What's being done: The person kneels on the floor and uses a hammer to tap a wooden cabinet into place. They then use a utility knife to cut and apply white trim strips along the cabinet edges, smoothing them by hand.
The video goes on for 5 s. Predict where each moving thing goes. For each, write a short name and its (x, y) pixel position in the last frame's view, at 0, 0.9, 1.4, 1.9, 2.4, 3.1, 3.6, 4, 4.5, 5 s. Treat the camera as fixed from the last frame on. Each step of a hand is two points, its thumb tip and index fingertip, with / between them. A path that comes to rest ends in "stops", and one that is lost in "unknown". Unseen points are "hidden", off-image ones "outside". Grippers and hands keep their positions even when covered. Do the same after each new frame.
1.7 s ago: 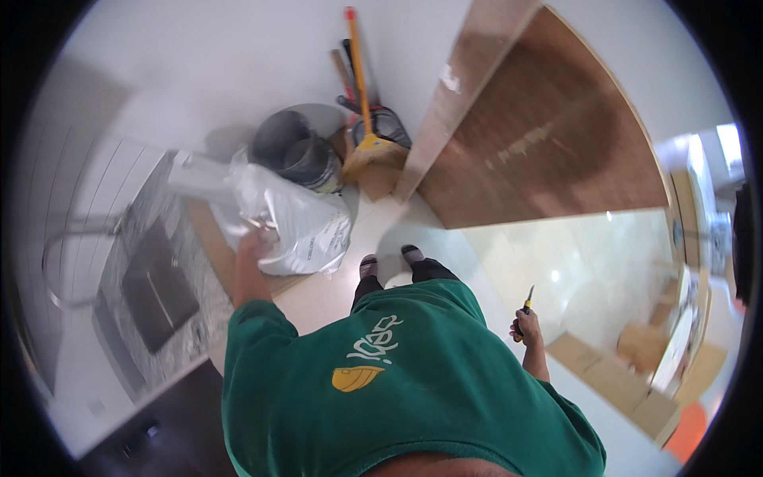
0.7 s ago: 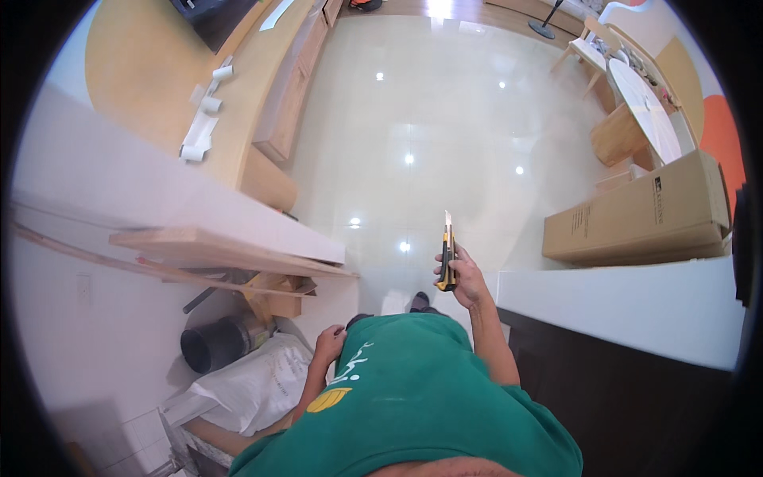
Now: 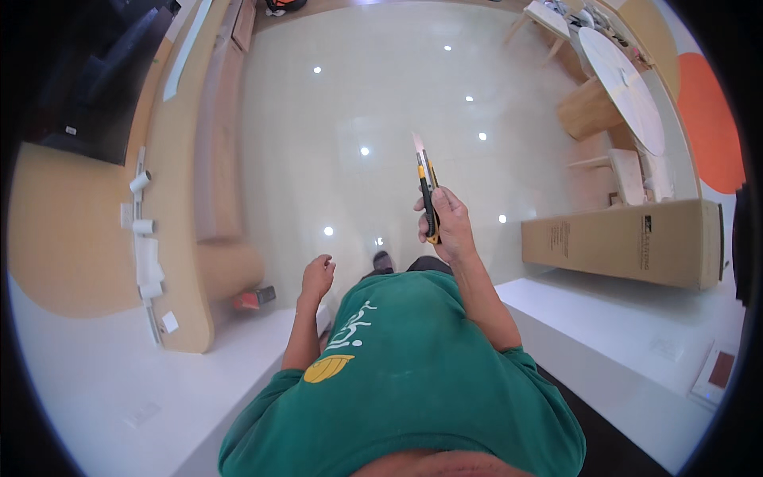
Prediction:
yellow and black utility knife: (428, 193) (338, 16) outside outside outside outside outside outside outside outside
left hand: (333, 265)/(330, 259) (320, 107)/(317, 109) (286, 32)/(285, 35) (301, 7)/(300, 11) outside outside outside outside outside outside
right hand: (439, 187)/(422, 196) (344, 11)/(338, 21) outside outside outside outside outside outside outside outside

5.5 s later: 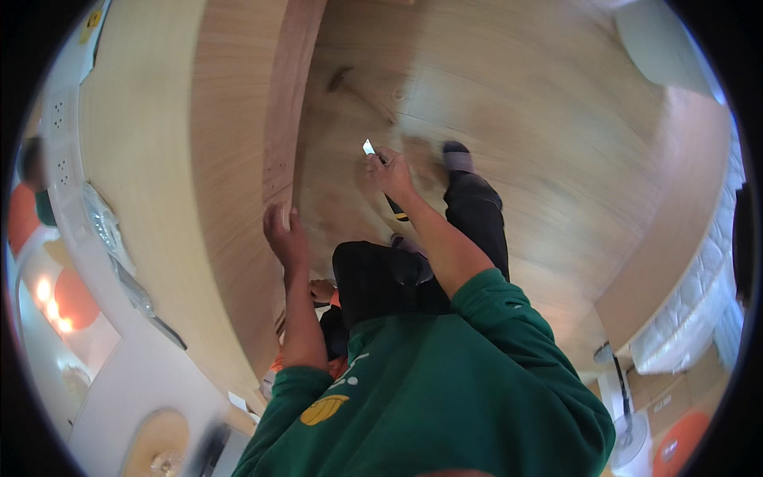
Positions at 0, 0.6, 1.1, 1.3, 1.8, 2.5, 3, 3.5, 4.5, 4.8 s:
yellow and black utility knife: (385, 179) (345, 94) outside outside outside (292, 63) outside (291, 69) (286, 112) (284, 125)
left hand: (292, 214)/(279, 206) (230, 178)/(214, 170) (221, 175)/(205, 171) (219, 184)/(203, 179) (220, 185)/(204, 180) (219, 175)/(203, 172) (220, 184)/(204, 179) (220, 172)/(204, 170) (215, 228)/(206, 226) (213, 221)/(204, 219)
right hand: (371, 159)/(369, 160) (335, 94)/(336, 89) outside outside outside (252, 71)/(247, 68) outside (242, 79)/(242, 74) (262, 8)/(262, 8) (241, 136)/(238, 132)

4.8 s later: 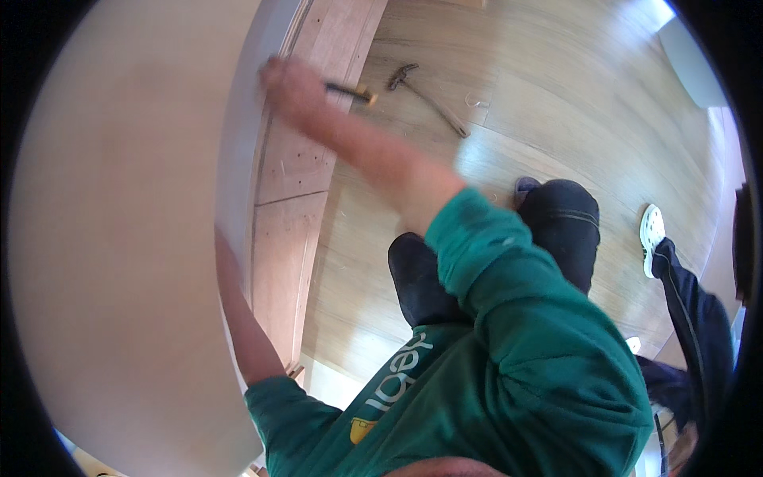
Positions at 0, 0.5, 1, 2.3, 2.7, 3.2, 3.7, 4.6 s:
yellow and black utility knife: (339, 88) (393, 41) (305, 223) (330, 139) (329, 186) (330, 249) (310, 315) (264, 347)
left hand: (210, 222)/(199, 217) (219, 274)/(208, 263) (217, 267)/(206, 255) (215, 269)/(201, 262) (214, 263)/(198, 252) (224, 318)/(211, 306) (221, 319)/(209, 304) (235, 339)/(224, 324)
right hand: (272, 89)/(268, 85) (294, 21)/(292, 19) (253, 227)/(245, 220) (267, 137)/(260, 127) (261, 104)/(258, 97) (261, 228)/(256, 218) (254, 299)/(249, 293) (263, 345)/(254, 342)

